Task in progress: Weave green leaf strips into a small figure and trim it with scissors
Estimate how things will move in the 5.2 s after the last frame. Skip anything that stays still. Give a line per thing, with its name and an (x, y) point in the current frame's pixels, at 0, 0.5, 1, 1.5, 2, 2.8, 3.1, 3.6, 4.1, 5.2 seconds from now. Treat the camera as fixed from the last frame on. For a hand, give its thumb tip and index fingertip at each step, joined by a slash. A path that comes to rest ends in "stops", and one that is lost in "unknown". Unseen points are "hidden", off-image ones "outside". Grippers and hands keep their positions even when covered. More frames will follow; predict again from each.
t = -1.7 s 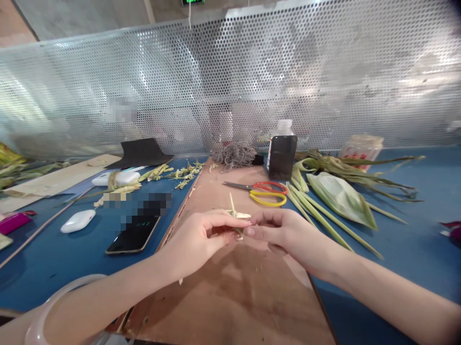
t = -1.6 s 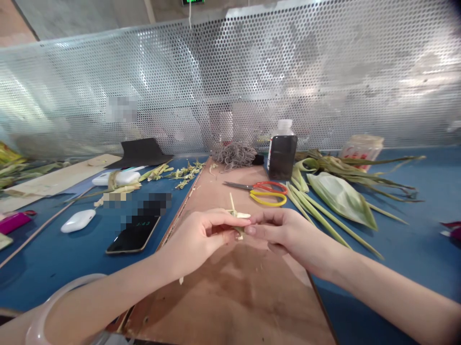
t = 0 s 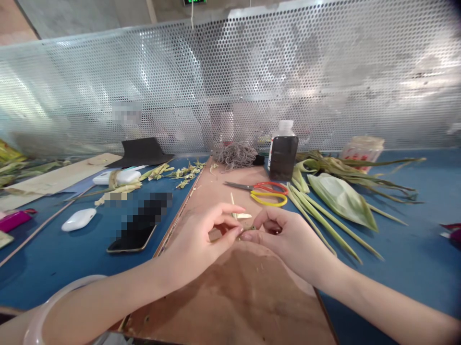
pale green leaf strip: (242, 232) (218, 262) (233, 261) (235, 270) (240, 269) (244, 265) (242, 263) (245, 260) (241, 260) (244, 256)
left hand: (238, 229)/(244, 213) (248, 234)/(250, 239) (243, 224)/(246, 229) (245, 225)/(243, 235) (244, 224)/(246, 232) (242, 228)/(239, 227) (244, 230)/(243, 223) (242, 226)/(241, 218) (242, 226)/(239, 219) (241, 231)/(237, 212)
right hand: (240, 232)/(257, 235) (246, 237)/(252, 240) (252, 227)/(243, 236) (251, 230)/(242, 233) (253, 230)/(243, 231) (250, 230)/(242, 232) stops

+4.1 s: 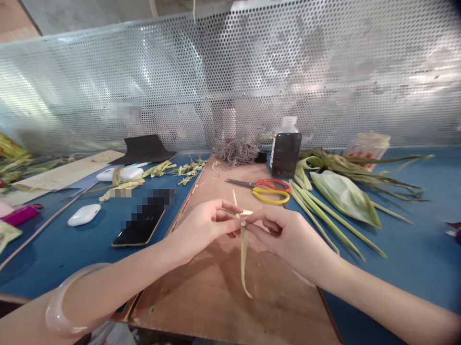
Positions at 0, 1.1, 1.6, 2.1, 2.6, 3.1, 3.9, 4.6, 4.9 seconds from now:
pale green leaf strip: (243, 255) (246, 251) (246, 253) (242, 250) (247, 249) (247, 247) (244, 243) (243, 245) (247, 243)
left hand: (245, 222)/(241, 215) (243, 227)/(239, 208) (244, 226)/(238, 210) (244, 226)/(237, 211) (243, 226)/(238, 210) (244, 228)/(235, 208) (243, 222)/(237, 205) (244, 224)/(237, 201) (245, 227)/(237, 200)

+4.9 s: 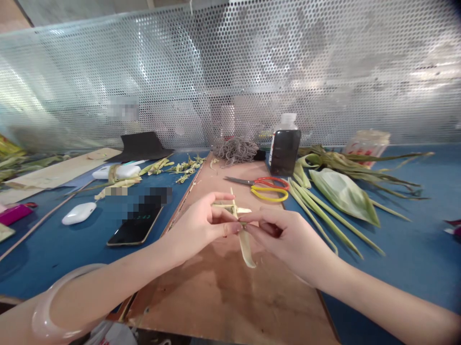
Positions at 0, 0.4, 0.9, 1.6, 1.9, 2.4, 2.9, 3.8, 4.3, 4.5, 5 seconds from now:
pale green leaf strip: (245, 241) (244, 237) (244, 236) (246, 231) (246, 231) (245, 230) (242, 231) (242, 236) stops
right hand: (250, 228)/(238, 225) (249, 224)/(238, 223) (248, 226)/(238, 221) (249, 225)/(237, 221) (248, 224)/(236, 219) (245, 223)/(232, 212) (245, 222)/(230, 214) (252, 230)/(238, 222) (252, 230)/(240, 225) (253, 231)/(240, 226) (251, 230)/(237, 227)

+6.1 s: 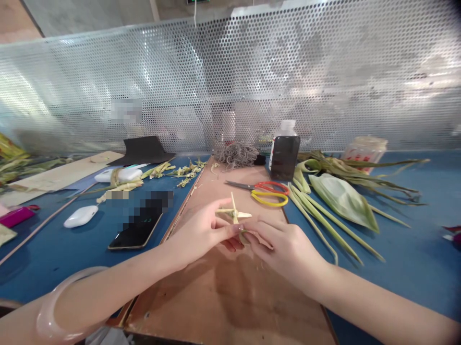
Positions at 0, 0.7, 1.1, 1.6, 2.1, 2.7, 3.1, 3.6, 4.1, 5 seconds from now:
left hand: (246, 225)/(235, 201) (241, 231)/(230, 193) (241, 226)/(228, 191) (241, 230)/(230, 194) (242, 227)/(231, 196) (244, 224)/(234, 202) (244, 224)/(233, 201) (244, 232)/(232, 200) (242, 229)/(230, 194) (243, 228)/(236, 244)

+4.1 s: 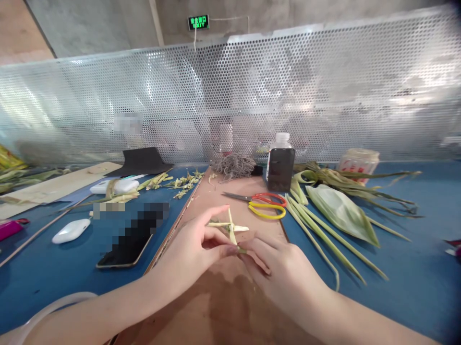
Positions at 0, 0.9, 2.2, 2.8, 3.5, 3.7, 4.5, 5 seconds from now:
pale green leaf strip: (241, 251) (242, 249) (253, 226) (246, 235) (245, 262) (243, 262) (199, 203) hidden
left hand: (238, 246)/(227, 207) (239, 245)/(232, 262) (239, 267)/(226, 289) (235, 243)/(240, 235) (237, 267)/(251, 254) (238, 266)/(252, 256) (201, 201)/(205, 205) (211, 212)/(211, 218)
right hand: (249, 253)/(240, 258) (252, 251)/(240, 254) (254, 230)/(254, 236) (244, 243)/(240, 242) (244, 277)/(241, 270) (242, 277)/(240, 277) (257, 230)/(245, 222) (231, 236)/(220, 219)

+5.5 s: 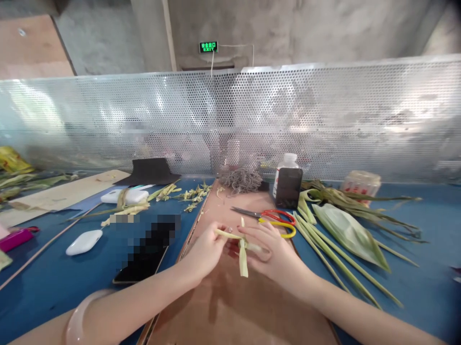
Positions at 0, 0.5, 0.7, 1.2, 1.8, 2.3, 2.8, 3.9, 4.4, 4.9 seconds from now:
cross-shaped woven leaf figure: (243, 243) (249, 241) (252, 240) (251, 236) (251, 247) (249, 248) (251, 248) (246, 254) (241, 243) (237, 256)
left hand: (234, 230)/(233, 232) (239, 231)/(239, 238) (239, 234)/(238, 240) (231, 223)/(231, 227) (234, 250)/(241, 258) (235, 253)/(247, 263) (227, 252)/(246, 264) (246, 249)/(243, 252) (242, 236)/(239, 243) (248, 238)/(242, 244)
right hand: (247, 255)/(237, 233) (253, 238)/(250, 234) (257, 233)/(258, 240) (254, 245)/(249, 234) (263, 253)/(246, 240) (259, 254)/(255, 254) (265, 255)/(260, 256) (264, 255)/(259, 258) (253, 256)/(250, 247) (254, 269)/(254, 275)

